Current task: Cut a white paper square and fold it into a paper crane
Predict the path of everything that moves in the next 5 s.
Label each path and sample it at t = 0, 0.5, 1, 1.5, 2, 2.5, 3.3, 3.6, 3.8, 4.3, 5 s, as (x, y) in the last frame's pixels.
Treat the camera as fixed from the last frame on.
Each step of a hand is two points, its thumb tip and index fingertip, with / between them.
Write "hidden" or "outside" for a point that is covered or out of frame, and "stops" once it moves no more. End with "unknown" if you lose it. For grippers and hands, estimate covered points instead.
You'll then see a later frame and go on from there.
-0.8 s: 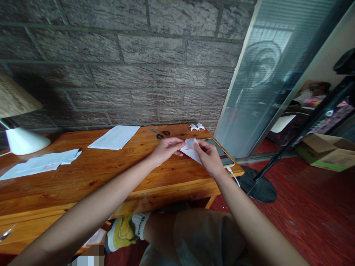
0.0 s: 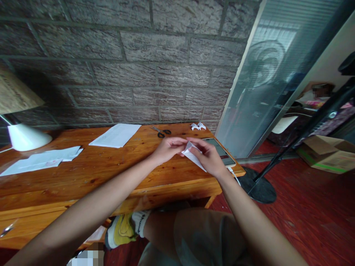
folded white paper: (192, 154) (193, 154) (187, 152) (180, 150) stops
left hand: (189, 147)/(189, 143) (187, 142)/(188, 139) (185, 143)/(185, 139) (186, 141)/(186, 137) (186, 141)/(187, 138) (186, 140)/(188, 138) (186, 142)/(186, 138) stops

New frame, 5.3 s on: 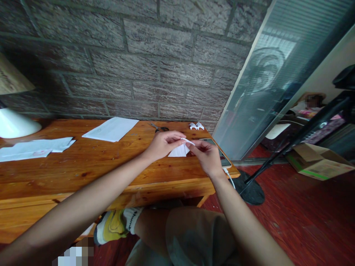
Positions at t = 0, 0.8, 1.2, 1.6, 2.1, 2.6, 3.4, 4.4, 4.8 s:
left hand: (186, 142)/(185, 139) (185, 144)/(184, 139) (185, 144)/(185, 143) (184, 144)/(185, 142) (186, 144)/(187, 141) (187, 142)/(186, 140) (186, 140)/(187, 140) (184, 134)/(185, 131) (185, 139)/(184, 135)

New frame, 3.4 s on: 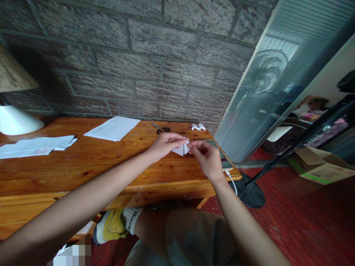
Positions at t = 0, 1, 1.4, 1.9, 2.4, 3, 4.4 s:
left hand: (188, 141)/(189, 141) (186, 135)/(187, 131) (188, 140)/(186, 136) (187, 139)/(187, 136) (187, 139)/(187, 137) (186, 140)/(186, 137) (187, 137)/(184, 135)

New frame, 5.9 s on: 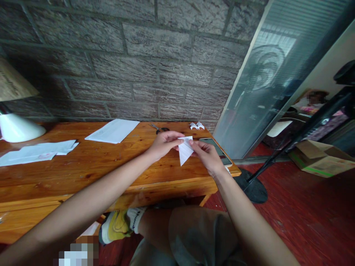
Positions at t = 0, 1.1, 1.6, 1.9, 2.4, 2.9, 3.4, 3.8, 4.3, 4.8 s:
folded white paper: (185, 149) (192, 149) (188, 150) (187, 148) (187, 149) (185, 147) (187, 149) (190, 144) (190, 147) (191, 149)
left hand: (186, 141)/(185, 137) (186, 142)/(188, 140) (186, 143)/(186, 140) (185, 141)/(184, 139) (187, 141)/(185, 137) (186, 140)/(183, 137) (187, 139)/(183, 141) (188, 141)/(183, 138) (188, 144)/(185, 143) (188, 146)/(186, 144)
right hand: (189, 143)/(185, 145) (192, 144)/(189, 142) (189, 146)/(185, 144) (190, 144)/(185, 143) (192, 142)/(189, 141) (189, 143)/(188, 143) (190, 143)/(190, 143) (191, 144)/(192, 139) (191, 146)/(190, 144) (191, 145)/(189, 142)

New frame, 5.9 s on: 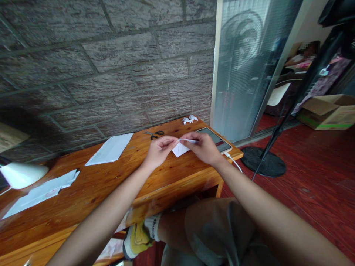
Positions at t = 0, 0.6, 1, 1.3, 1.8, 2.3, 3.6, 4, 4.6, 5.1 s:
folded white paper: (182, 147) (180, 149) (181, 152) (181, 150) (181, 151) (179, 149) (183, 140) (172, 144) stops
left hand: (179, 142)/(178, 141) (180, 143)/(177, 141) (181, 145)/(179, 143) (180, 143)/(177, 137) (178, 144)/(175, 138) (174, 140)/(173, 135) (175, 140)/(175, 136) (170, 135)/(169, 134) (171, 136)/(172, 134) (170, 135)/(173, 135)

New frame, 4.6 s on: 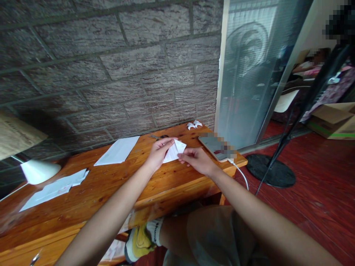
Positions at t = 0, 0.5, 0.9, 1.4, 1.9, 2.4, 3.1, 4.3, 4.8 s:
folded white paper: (174, 150) (175, 150) (174, 151) (178, 150) (178, 153) (180, 153) (184, 153) (182, 159) (183, 159)
left hand: (176, 141)/(177, 139) (175, 140)/(178, 140) (177, 141)/(177, 142) (177, 143)/(175, 138) (180, 146)/(177, 142) (179, 144)/(179, 145) (178, 141)/(181, 140) (183, 149)/(180, 150) (182, 153)/(182, 156)
right hand: (178, 155)/(178, 159) (178, 154)/(179, 157) (177, 155)/(178, 159) (183, 148)/(182, 152) (182, 150)/(182, 155) (182, 149)/(183, 155) (187, 146)/(185, 151) (183, 152)/(180, 154) (182, 152)/(182, 154)

